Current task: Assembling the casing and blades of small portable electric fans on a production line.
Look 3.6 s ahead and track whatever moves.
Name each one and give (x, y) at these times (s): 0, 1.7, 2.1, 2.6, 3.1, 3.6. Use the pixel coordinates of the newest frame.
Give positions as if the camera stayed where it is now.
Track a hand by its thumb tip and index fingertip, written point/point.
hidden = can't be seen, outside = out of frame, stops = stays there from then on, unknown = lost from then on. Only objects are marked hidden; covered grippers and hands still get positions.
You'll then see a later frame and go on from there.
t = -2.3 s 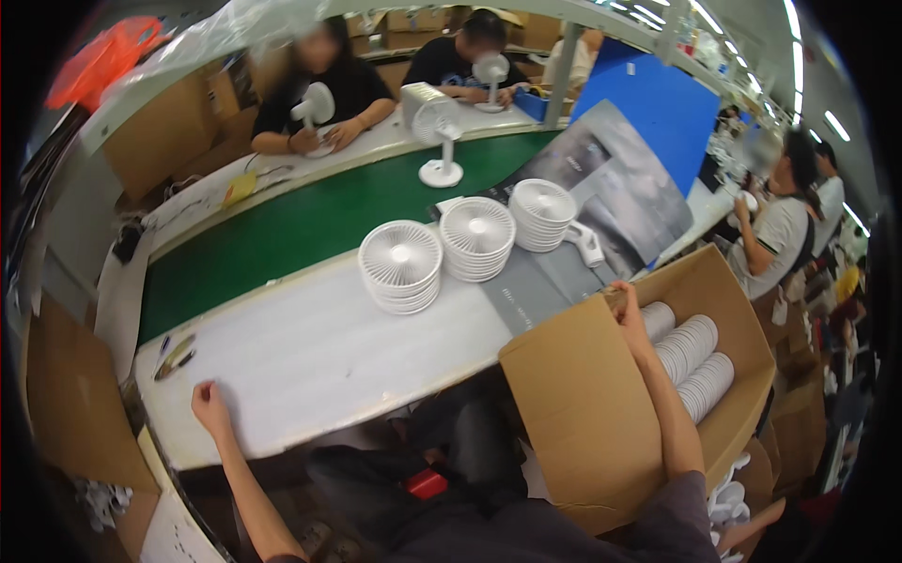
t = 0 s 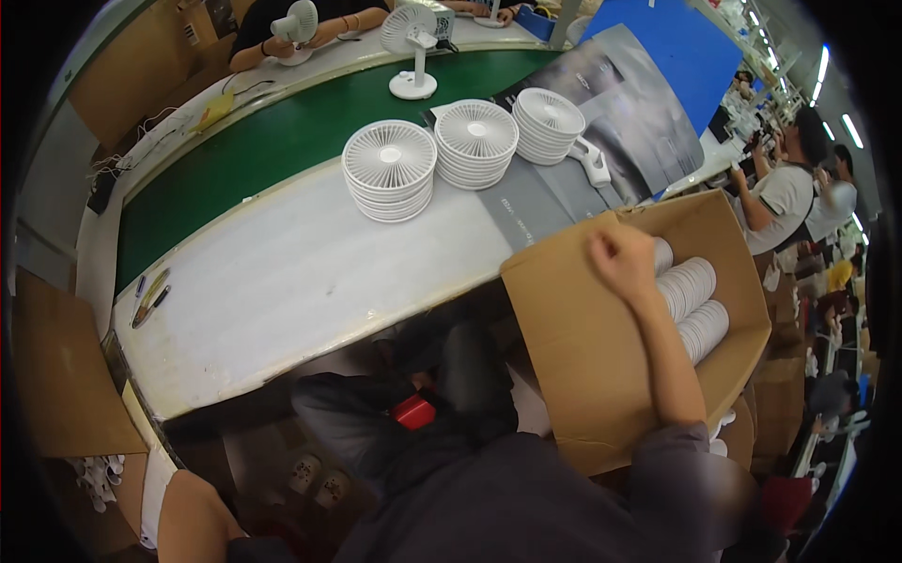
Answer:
right hand: (598, 234)/(597, 233) (583, 237)/(579, 245) (586, 249)/(582, 258) (588, 235)/(585, 244) (550, 266)/(552, 272) (287, 302)/(286, 302)

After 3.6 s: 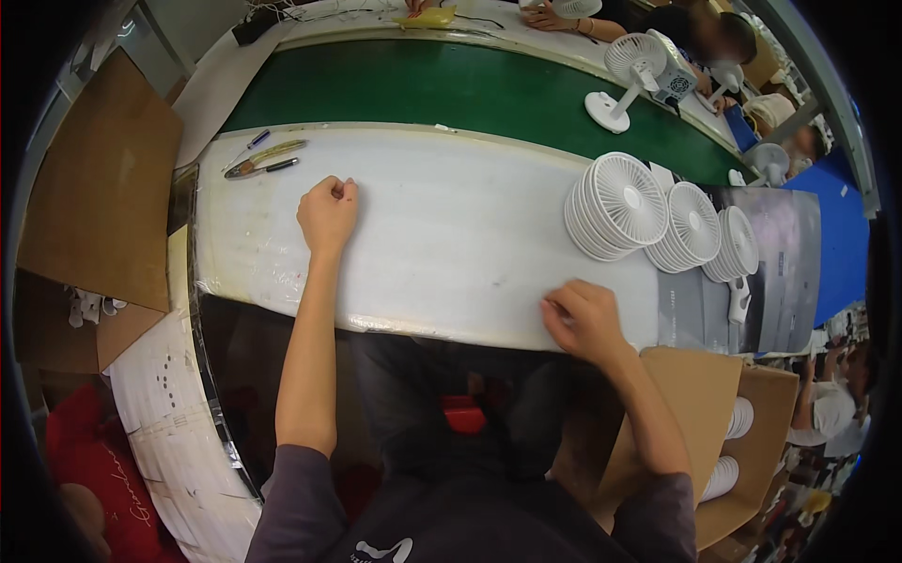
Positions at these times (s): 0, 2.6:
left hand: (348, 186)/(342, 201) (372, 173)/(364, 189)
right hand: (550, 307)/(553, 308) (500, 182)/(496, 189)

